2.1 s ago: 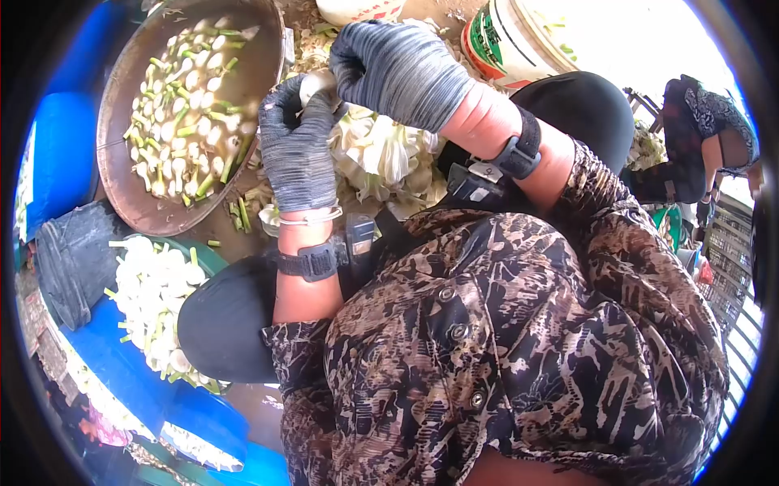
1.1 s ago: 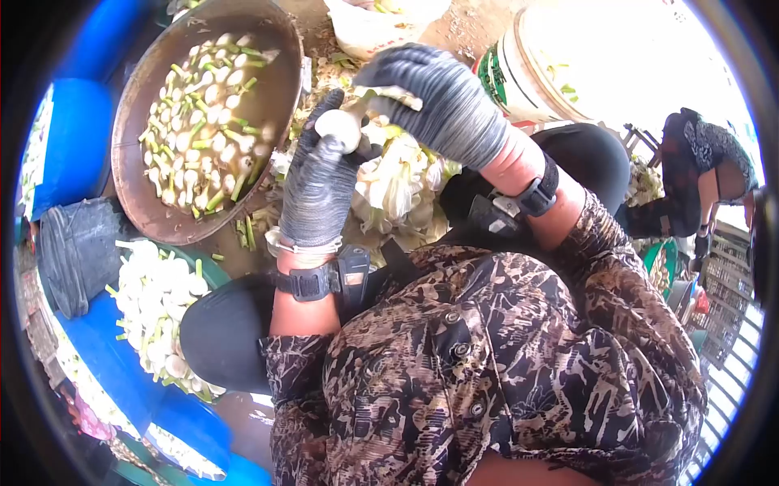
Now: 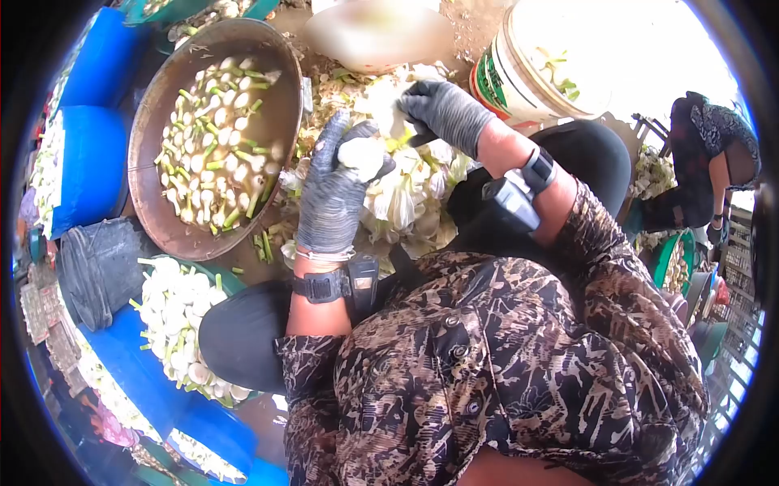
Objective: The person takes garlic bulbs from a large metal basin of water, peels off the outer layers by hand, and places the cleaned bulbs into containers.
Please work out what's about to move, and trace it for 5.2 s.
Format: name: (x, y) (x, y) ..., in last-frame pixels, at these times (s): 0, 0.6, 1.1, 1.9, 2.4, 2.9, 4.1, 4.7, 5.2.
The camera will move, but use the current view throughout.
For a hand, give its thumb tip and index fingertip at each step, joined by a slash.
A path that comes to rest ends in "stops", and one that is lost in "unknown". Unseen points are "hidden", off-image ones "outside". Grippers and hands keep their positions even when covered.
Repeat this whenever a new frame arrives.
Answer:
white garlic bulb with green stem: hidden hidden (271, 167) (316, 142) (344, 138) (332, 138) (346, 151) (325, 81) hidden
left hand: (366, 154)/(345, 113) (346, 150)/(326, 121) (247, 192)/(246, 176) (310, 152)/(316, 135) (353, 139)/(340, 124) (324, 140)/(328, 112) (349, 152)/(338, 121) (307, 157)/(286, 133) (239, 196)/(233, 180)
right hand: (396, 104)/(400, 107) (490, 9)/outside (276, 160)/(270, 156) (322, 158)/(310, 127) (370, 123)/(373, 114) (362, 121)/(357, 105) (386, 122)/(383, 114) (311, 75)/(312, 77) (262, 146)/(247, 151)

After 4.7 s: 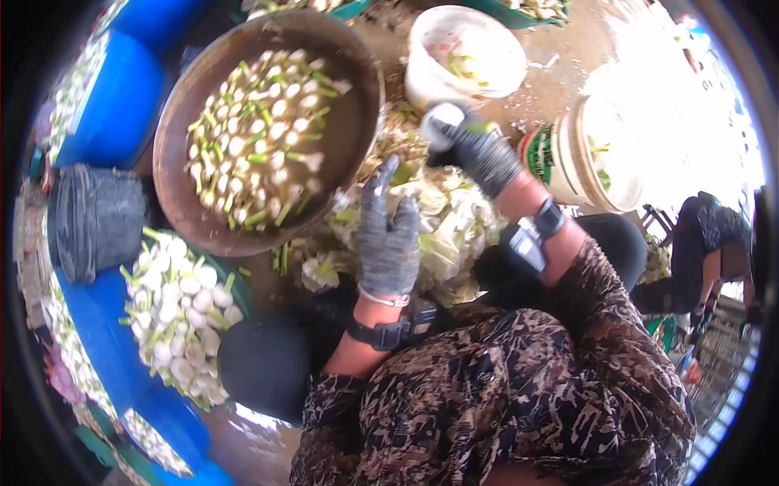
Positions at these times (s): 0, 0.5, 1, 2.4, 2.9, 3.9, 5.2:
white garlic bulb with green stem: hidden (308, 163) (322, 168) (416, 203) (432, 211) hidden hidden
white garlic bulb with green stem: hidden hidden hidden (298, 188) (298, 188) (298, 188) (375, 179)
left hand: (408, 195)/(392, 162) (312, 208)/(310, 188) (325, 199)/(313, 178) (434, 215)/(431, 187) (449, 220)/(437, 179) (406, 199)/(405, 182) (390, 193)/(378, 172)
right hand: (435, 114)/(429, 114) (320, 155)/(299, 154) (326, 178)/(309, 152) (437, 191)/(440, 179) (444, 206)/(433, 190) (587, 91)/(600, 78) (422, 171)/(425, 165)

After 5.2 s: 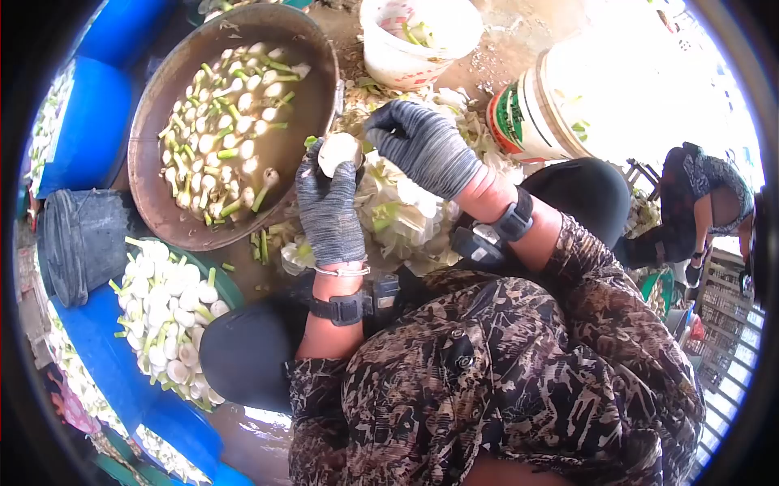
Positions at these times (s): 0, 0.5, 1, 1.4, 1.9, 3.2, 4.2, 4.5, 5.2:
white garlic bulb with green stem: (340, 154) (349, 150) (357, 155) (368, 161) (389, 168) hidden hidden hidden hidden
white garlic bulb with green stem: hidden hidden hidden hidden hidden hidden (318, 137) (364, 140) (358, 148)
left hand: (340, 158)/(328, 140) (360, 154)/(358, 124) (375, 161)/(370, 133) (389, 170)/(386, 136) (412, 189)/(399, 139) (364, 161)/(346, 142) (292, 159)/(323, 140) (353, 152)/(365, 133) (343, 153)/(354, 130)
right hand: (369, 131)/(373, 126) (431, 101)/(435, 100) (418, 126)/(415, 114) (409, 159)/(408, 142) (413, 158)/(412, 151) (563, 28)/(578, 23) (350, 139)/(343, 130) (399, 128)/(389, 110) (446, 107)/(450, 106)

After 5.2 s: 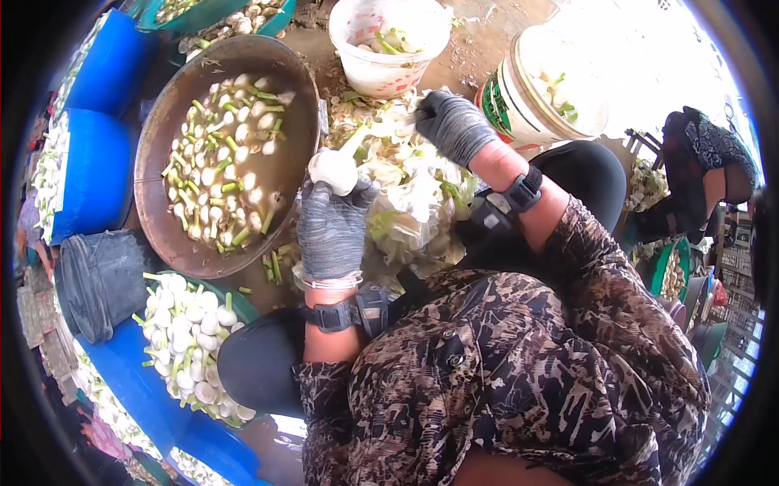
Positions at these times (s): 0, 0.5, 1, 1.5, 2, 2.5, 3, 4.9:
white garlic bulb with green stem: (333, 170) (358, 176) (377, 179) (351, 169) hidden hidden hidden hidden
white garlic bulb with green stem: (269, 148) (269, 148) (269, 148) (269, 148) (269, 148) (265, 165) (332, 161) (363, 171)
left hand: (321, 178)/(329, 154) (361, 181)/(362, 154) (387, 182)/(365, 146) (362, 166)/(348, 151) (306, 188)/(301, 174) (275, 198)/(267, 186) (324, 164)/(324, 149) (350, 161)/(357, 150)
right hand: (419, 112)/(423, 111) (382, 162)/(383, 151) (386, 152)/(393, 151) (371, 168)/(361, 133) (260, 109)/(260, 95) (266, 179)/(260, 161) (348, 177)/(327, 125) (389, 188)/(382, 185)

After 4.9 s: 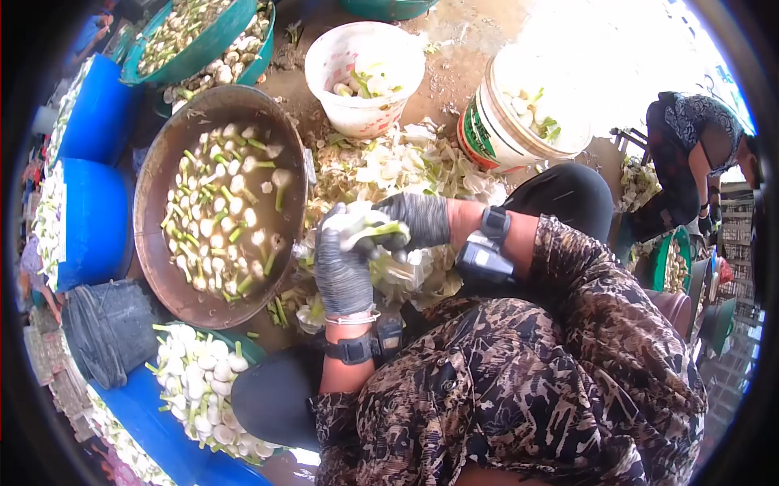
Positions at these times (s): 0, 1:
right hand: (377, 241)/(371, 239) (410, 66)/(416, 42)

